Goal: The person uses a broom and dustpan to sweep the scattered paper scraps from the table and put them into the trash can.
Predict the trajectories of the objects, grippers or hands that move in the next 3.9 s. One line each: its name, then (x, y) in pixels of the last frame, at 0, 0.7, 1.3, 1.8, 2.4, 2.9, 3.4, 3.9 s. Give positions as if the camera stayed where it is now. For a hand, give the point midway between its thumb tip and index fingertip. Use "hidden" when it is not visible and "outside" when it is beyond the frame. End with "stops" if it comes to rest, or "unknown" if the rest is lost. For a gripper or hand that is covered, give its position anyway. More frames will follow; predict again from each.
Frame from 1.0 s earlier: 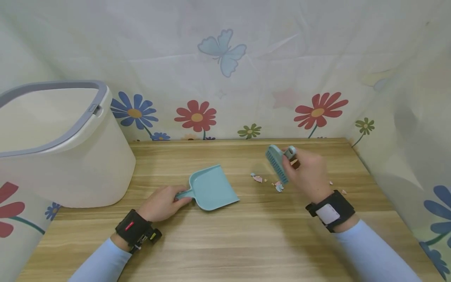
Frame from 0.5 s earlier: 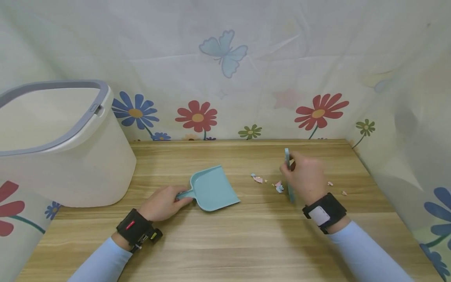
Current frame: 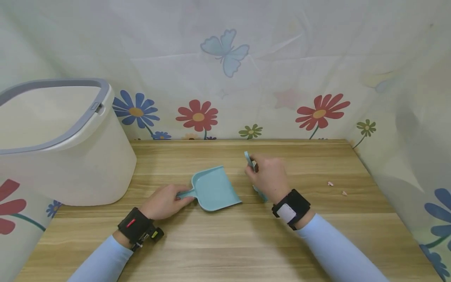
light blue dustpan: (215, 190) (214, 190) (214, 190) (212, 191) (215, 190) (215, 190) (215, 190) (211, 181)
small blue hand broom: (253, 173) (240, 173) (229, 178) (230, 179) (270, 179) (293, 196) (295, 199) (296, 199)
pile of pastel paper scraps: (249, 185) (222, 189) (221, 190) (213, 195) (213, 195) (213, 195) (213, 195) (209, 186)
left hand: (198, 197) (199, 197) (198, 198) (198, 198) (199, 197) (199, 195) (199, 195) (195, 184)
right hand: (253, 163) (245, 160) (233, 176) (236, 164) (282, 161) (309, 179) (312, 183) (313, 184)

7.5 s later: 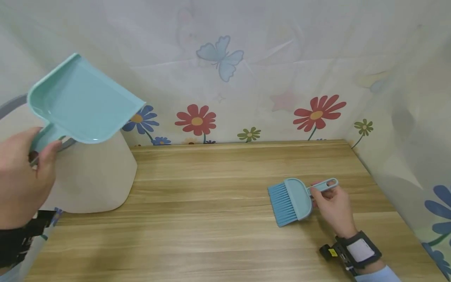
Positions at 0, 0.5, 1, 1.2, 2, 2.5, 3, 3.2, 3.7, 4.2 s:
light blue dustpan: (82, 102) (175, 144) (216, 181) (224, 190) (228, 198) stops
small blue hand broom: (295, 200) (296, 200) (296, 200) (296, 200) (300, 196) (350, 175) (330, 171) (310, 173) (262, 178) (247, 183)
small pink paper scrap: hidden hidden hidden hidden hidden (329, 185) hidden hidden hidden (218, 191)
small pink paper scrap: hidden hidden hidden hidden hidden (343, 194) hidden hidden hidden (230, 206)
left hand: (57, 136) (154, 164) (198, 187) (204, 193) (209, 199) stops
right hand: (313, 184) (313, 185) (313, 185) (313, 185) (318, 182) (360, 165) (333, 175) (313, 176) (266, 180) (256, 168)

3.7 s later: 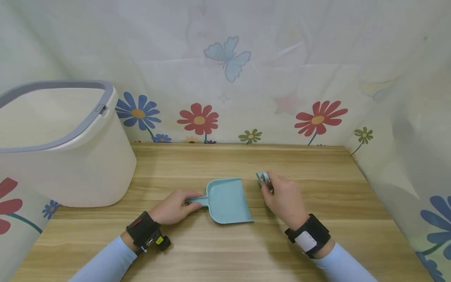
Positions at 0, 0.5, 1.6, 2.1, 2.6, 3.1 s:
light blue dustpan: (228, 201) (227, 201) (228, 202) (228, 201) (227, 200) (218, 191)
small blue hand broom: (263, 179) (248, 184) (243, 181) (264, 187) (299, 200) (308, 206)
small pink paper scrap: hidden (219, 190) (212, 190) (212, 190) (212, 190) (201, 181)
small pink paper scrap: hidden (235, 205) (224, 210) (224, 210) (224, 210) (209, 200)
left hand: (208, 199) (208, 199) (208, 200) (208, 199) (207, 197) (196, 190)
right hand: (267, 181) (257, 169) (247, 178) (275, 169) (313, 182) (325, 191)

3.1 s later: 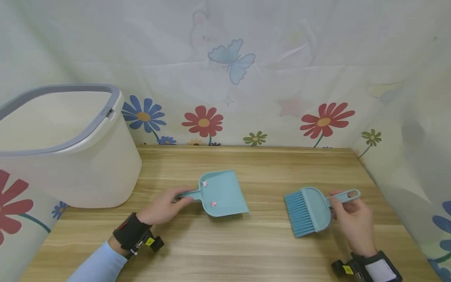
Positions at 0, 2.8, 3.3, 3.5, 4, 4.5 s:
light blue dustpan: (222, 193) hidden hidden hidden (122, 114) (196, 166)

